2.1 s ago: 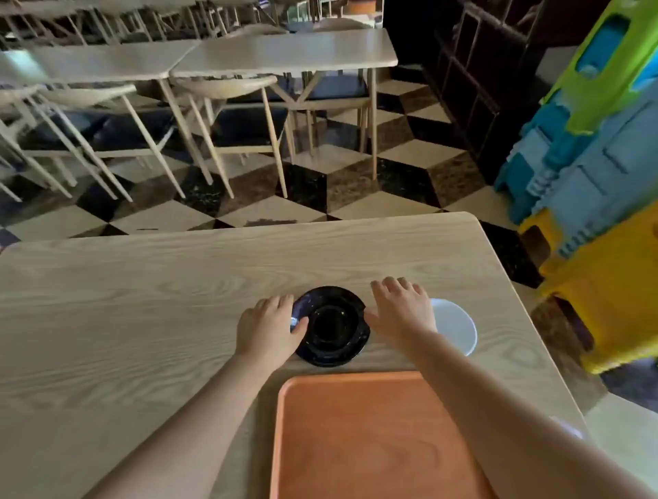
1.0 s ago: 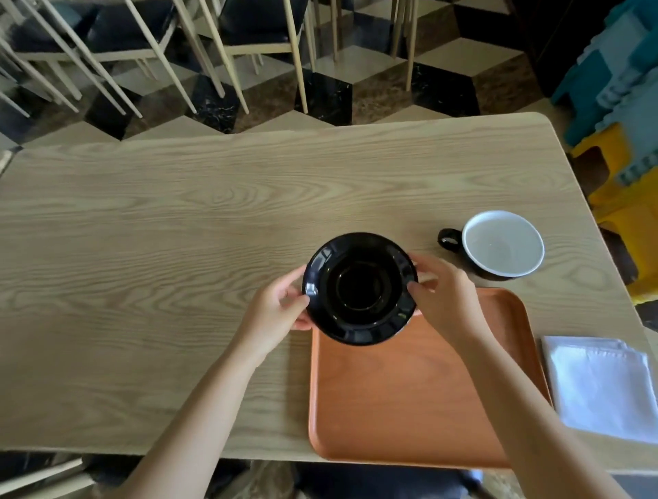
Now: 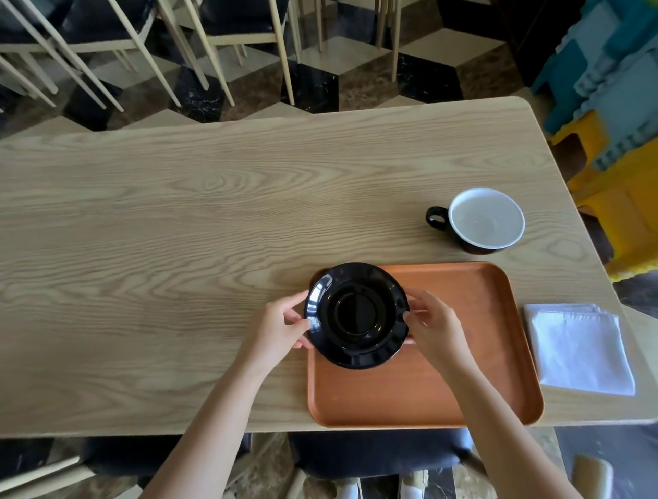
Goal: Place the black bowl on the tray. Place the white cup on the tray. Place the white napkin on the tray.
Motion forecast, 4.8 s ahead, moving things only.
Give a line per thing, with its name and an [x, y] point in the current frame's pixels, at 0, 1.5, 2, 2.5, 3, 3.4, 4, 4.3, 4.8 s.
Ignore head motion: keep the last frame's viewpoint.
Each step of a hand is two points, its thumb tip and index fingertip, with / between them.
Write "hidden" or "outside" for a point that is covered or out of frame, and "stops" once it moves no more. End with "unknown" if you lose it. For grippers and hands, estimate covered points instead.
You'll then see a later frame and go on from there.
white cup with black handle: [485, 220] [482, 233] [478, 287] [481, 280] stops
folded white napkin: [579, 349] [579, 349] [579, 349] [579, 349] [579, 349] [579, 349] [594, 354] [568, 366] [495, 372]
left hand: [306, 320]/[307, 287] [452, 265]/[452, 239] [458, 322]/[449, 295] [457, 315]/[449, 290] [553, 378]/[556, 338] [577, 430]/[555, 377] [566, 371]/[569, 356] [517, 365]/[519, 358] [455, 378]/[450, 350]
right hand: [409, 317]/[398, 288] [497, 275]/[512, 235] [506, 332]/[505, 284] [505, 319]/[504, 276] [565, 363]/[566, 325] [607, 375]/[607, 341] [633, 357]/[619, 327] [613, 370]/[606, 338] [536, 379]/[515, 348]

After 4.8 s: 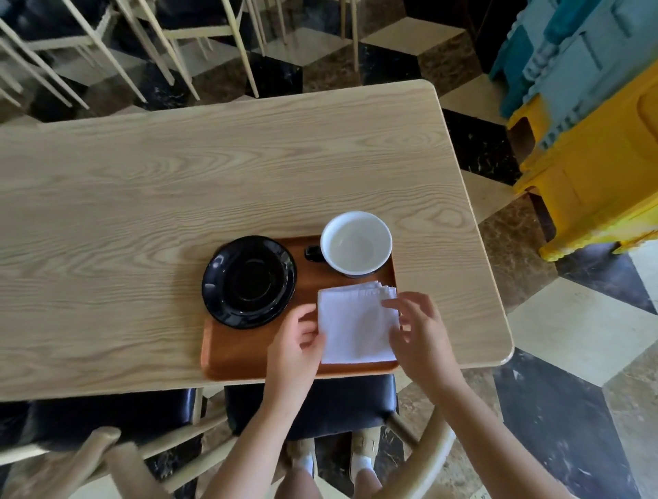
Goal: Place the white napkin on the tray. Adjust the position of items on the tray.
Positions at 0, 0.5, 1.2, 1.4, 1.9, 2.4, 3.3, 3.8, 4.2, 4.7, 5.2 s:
black saucer-shaped bowl: [249, 281] [249, 281] [249, 281] [249, 281] [250, 289] [256, 307] stops
white cup with black handle: [356, 244] [356, 244] [356, 244] [356, 244] [356, 244] [356, 244] [356, 244] [348, 248] [339, 254] stops
left hand: [325, 331]/[319, 306] [337, 361]/[340, 330] [282, 346]/[284, 310] [230, 342]/[231, 316] [222, 352]/[229, 325] [219, 376]/[230, 343] [319, 248]/[306, 231] [315, 250]/[316, 255] [305, 255]/[305, 254] [344, 348]/[356, 327] [339, 359]/[352, 328]
right hand: [396, 328]/[379, 302] [377, 353]/[379, 322] [320, 341]/[317, 307] [295, 330]/[285, 308] [290, 335]/[283, 320] [292, 358]/[287, 340] [378, 251]/[390, 223] [388, 250]/[378, 236] [379, 254]/[367, 236] [373, 330]/[373, 298] [369, 342]/[369, 313]

